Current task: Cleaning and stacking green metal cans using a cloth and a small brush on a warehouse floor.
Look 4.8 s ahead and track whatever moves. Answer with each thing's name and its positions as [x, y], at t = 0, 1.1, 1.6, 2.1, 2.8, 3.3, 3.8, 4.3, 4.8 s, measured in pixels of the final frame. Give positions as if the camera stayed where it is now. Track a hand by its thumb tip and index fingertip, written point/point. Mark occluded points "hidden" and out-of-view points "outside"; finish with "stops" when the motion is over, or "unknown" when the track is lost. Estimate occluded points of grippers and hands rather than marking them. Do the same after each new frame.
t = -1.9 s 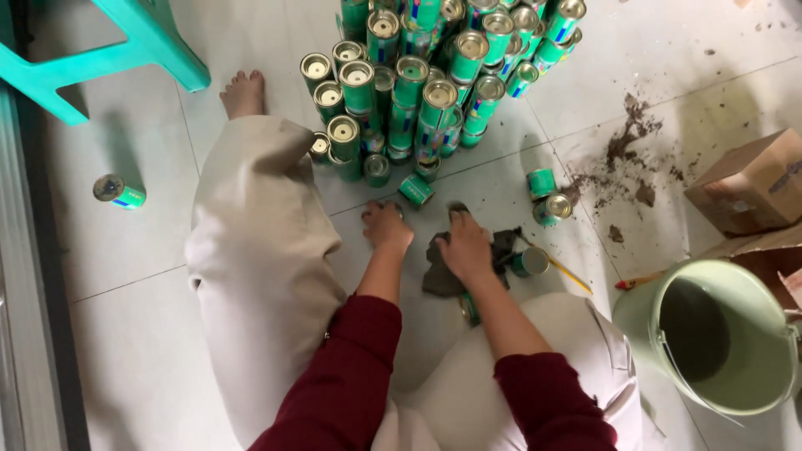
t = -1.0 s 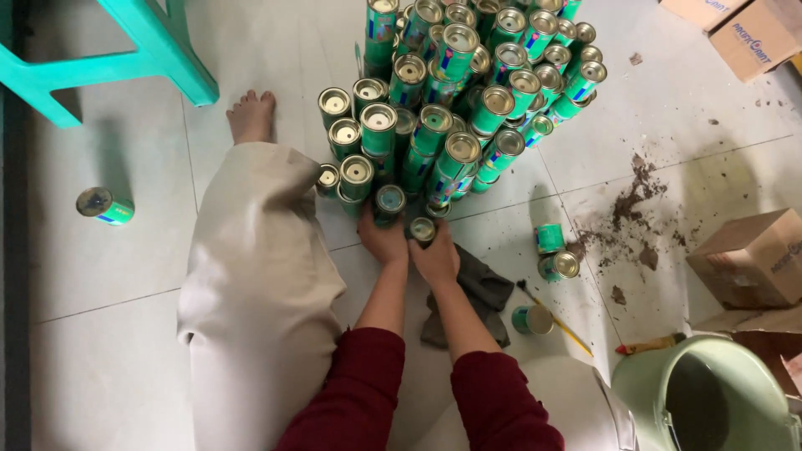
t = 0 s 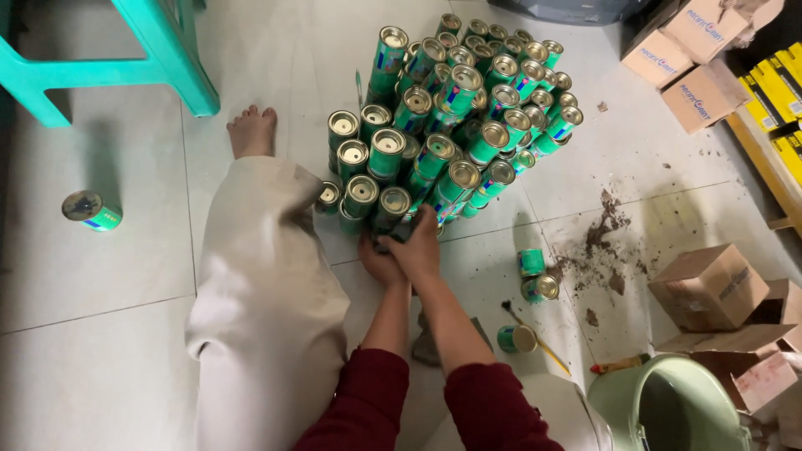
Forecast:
dark grey cloth: hidden [463, 286] [507, 267] [534, 297] [471, 274] [506, 262] [582, 339] [588, 364] [585, 375]
green metal can: [540, 289] [569, 272] [556, 293] [539, 299] [511, 308] [568, 301] [597, 314] [670, 388] [634, 371]
green metal can: [382, 228] [392, 214] stops
left hand: [383, 229]/[367, 219] [476, 255]/[481, 264] [528, 250]/[549, 245] [553, 287]/[573, 282] [485, 229]/[480, 255] [530, 296]/[538, 240] [594, 334]/[585, 287] [679, 398]/[648, 363] [642, 377]/[613, 349]
right hand: [380, 238]/[421, 204] [556, 269]/[587, 268] [585, 292]/[536, 283] [538, 299]/[517, 289] [490, 331]/[528, 296] [531, 308]/[586, 288] [636, 359]/[645, 354] [586, 384]/[618, 371] [607, 390]/[609, 390]

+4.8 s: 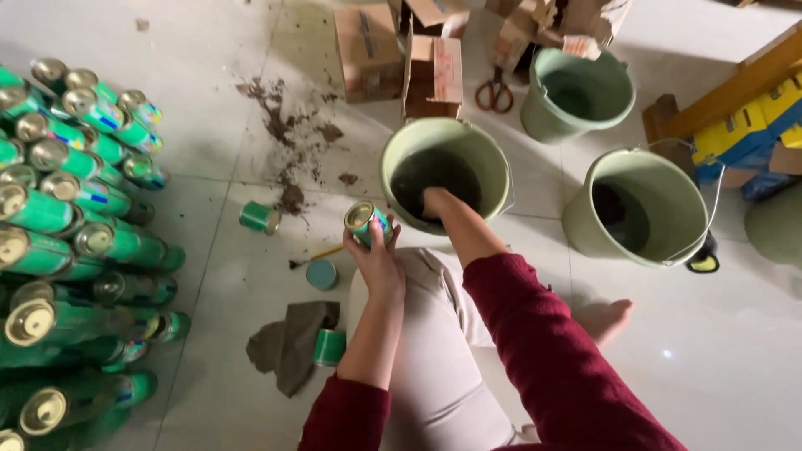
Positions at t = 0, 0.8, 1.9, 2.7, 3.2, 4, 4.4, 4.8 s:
dark grey cloth: [416, 203] hidden [442, 167] [443, 166] [444, 166] hidden hidden [412, 169]
green metal can: [367, 224] [373, 223] [374, 223] [381, 223] [379, 224] [379, 224] [380, 225] [382, 219]
left hand: [373, 222]/[348, 224] [381, 222]/[354, 221] [384, 223]/[357, 221] [393, 225]/[365, 219] [391, 225]/[363, 220] [390, 226]/[368, 219] [392, 227]/[370, 219] [399, 221]/[367, 215]
right hand: [418, 210]/[423, 204] [439, 151]/[439, 167] [428, 159]/[430, 158] [451, 147]/[450, 167] [468, 136]/[445, 146] [454, 63]/[452, 113] [485, 51]/[504, 54] [415, 171]/[418, 171]

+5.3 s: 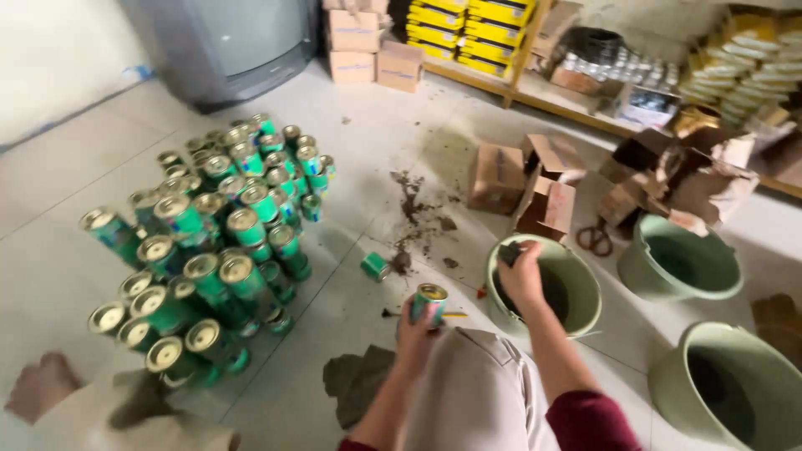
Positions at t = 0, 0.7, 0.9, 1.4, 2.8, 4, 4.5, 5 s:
dark grey cloth: [510, 253] [365, 338] [376, 340] [356, 339] [368, 358] [361, 331] [364, 306] [361, 312]
green metal can: [429, 304] [344, 331] [359, 323] [344, 340] [359, 331] [302, 325] [353, 338] [353, 336]
left hand: [433, 305]/[419, 295] [342, 330]/[336, 309] [367, 318]/[361, 308] [332, 316]/[341, 322] [356, 311]/[369, 299] [272, 301]/[306, 293] [338, 304]/[332, 278] [329, 306]/[324, 292]
right hand: [500, 258]/[523, 246] [355, 332]/[346, 325] [371, 307]/[374, 326] [351, 340]/[358, 344] [358, 318]/[355, 322] [368, 314]/[355, 323] [365, 295]/[361, 294] [364, 310]/[353, 327]

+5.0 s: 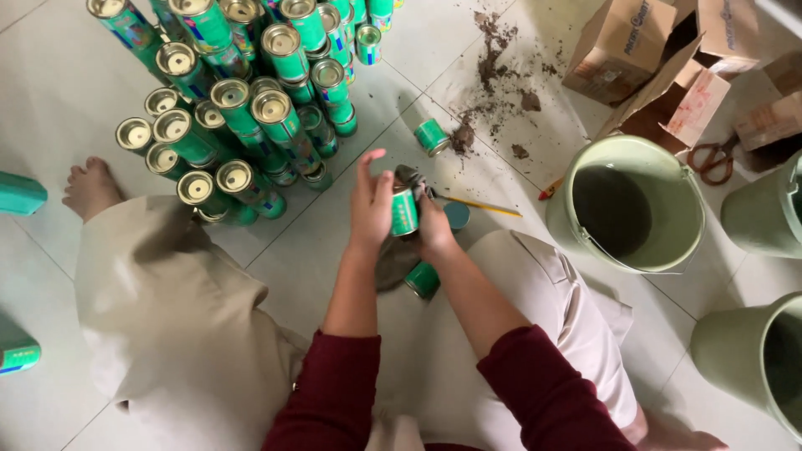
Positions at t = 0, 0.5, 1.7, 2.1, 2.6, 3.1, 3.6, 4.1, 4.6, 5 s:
dark grey cloth: [415, 184] [432, 197] [424, 194] [409, 216] [444, 199] [434, 214] [423, 200] [441, 198] [433, 202] [423, 208]
green metal can: [402, 210] [413, 190] [395, 191] [377, 167] [412, 179] [419, 194] [403, 182] [421, 200] [409, 197] [397, 195]
left hand: [382, 171]/[379, 152] [385, 173]/[381, 188] [395, 206]/[401, 167] [394, 189]/[353, 140] [426, 203]/[423, 174] [425, 209]/[404, 164] [417, 175]/[408, 192] [436, 191]/[417, 190] [431, 185]/[418, 208] [367, 161]/[389, 177]
right hand: [419, 183]/[402, 198] [440, 168]/[417, 182] [436, 202]/[415, 181] [412, 214]/[397, 205] [445, 186]/[443, 174] [438, 163]/[415, 168] [413, 187]/[429, 162] [463, 157]/[429, 168] [437, 173]/[430, 161] [413, 182]/[419, 169]

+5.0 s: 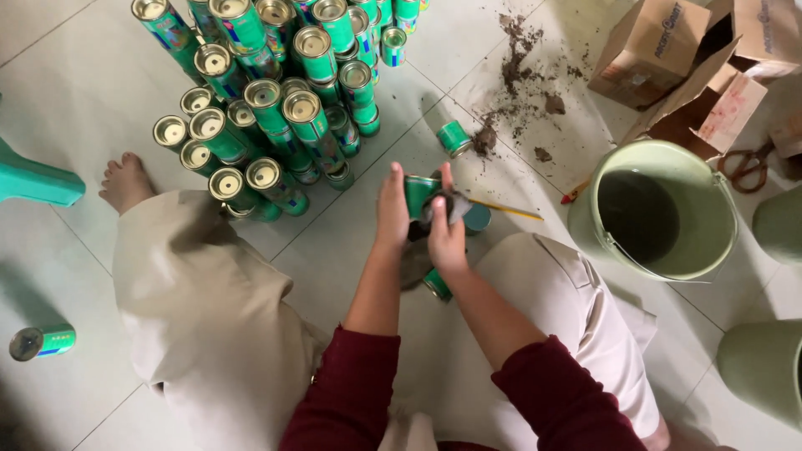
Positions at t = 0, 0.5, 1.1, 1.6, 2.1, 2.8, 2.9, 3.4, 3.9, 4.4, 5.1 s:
dark grey cloth: [445, 209] [470, 190] [399, 214] [407, 299] stops
grey-brown cloth: [415, 263] [415, 263] [415, 263] [394, 258] [366, 243] [412, 251] [422, 256] [432, 226] [433, 272] [439, 269] [449, 232]
green metal can: [421, 195] [421, 192] [387, 190] [367, 181] [383, 180] [416, 180] [421, 185] [424, 179] [439, 186] [445, 191] [446, 180]
left hand: [392, 161]/[413, 178] [409, 172]/[427, 185] [365, 181]/[405, 181] [333, 174]/[377, 171] [366, 169]/[387, 194] [431, 179]/[412, 167] [431, 194]/[415, 164] [441, 213]/[418, 165] [452, 208]/[437, 180] [458, 216]/[425, 164] [433, 175]/[427, 157]
right hand: [438, 183]/[443, 170] [485, 167]/[479, 181] [424, 228]/[390, 205] [420, 236]/[415, 212] [428, 209]/[421, 202] [420, 207]/[414, 198] [419, 204]/[413, 195] [436, 201]/[439, 193] [436, 197]/[436, 202] [445, 187]/[442, 191] [459, 185]/[451, 188]

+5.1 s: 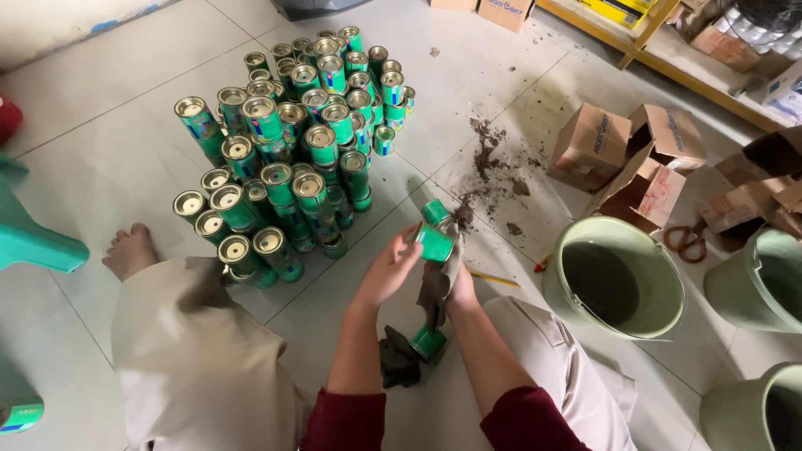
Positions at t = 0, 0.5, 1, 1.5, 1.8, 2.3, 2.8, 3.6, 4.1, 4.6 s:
dark grey cloth: [399, 361] [399, 361] [399, 361] [399, 361] [399, 361] [399, 361] [399, 361] [399, 361] [399, 361] [411, 245]
grey-brown cloth: [439, 282] [410, 305] [424, 274] [391, 314] [380, 295] [384, 281] [471, 233] [473, 255] [444, 307] [444, 307]
green metal can: [434, 244] [424, 251] [413, 249] [415, 258] [349, 268] [315, 260] stops
green metal can: [429, 342] [429, 342] [429, 342] [429, 342] [429, 342] [429, 342] [422, 332] [410, 316] [348, 235] [366, 236]
left hand: [424, 238]/[417, 225] [438, 266]/[424, 224] [412, 247]/[411, 262] [423, 275]/[414, 251] [333, 259]/[357, 260] [336, 267]/[354, 257] [451, 299]/[449, 295] [421, 314]/[400, 318] [323, 223]/[368, 232] [376, 242]/[357, 216]
right hand: [445, 250]/[438, 254] [425, 250]/[425, 246] [436, 255]/[439, 245] [406, 261]/[414, 263] [386, 274]/[393, 279] [394, 269]/[407, 274] [503, 237]/[487, 234] [468, 242]/[460, 243] [401, 334]/[384, 318] [435, 252]/[430, 255]

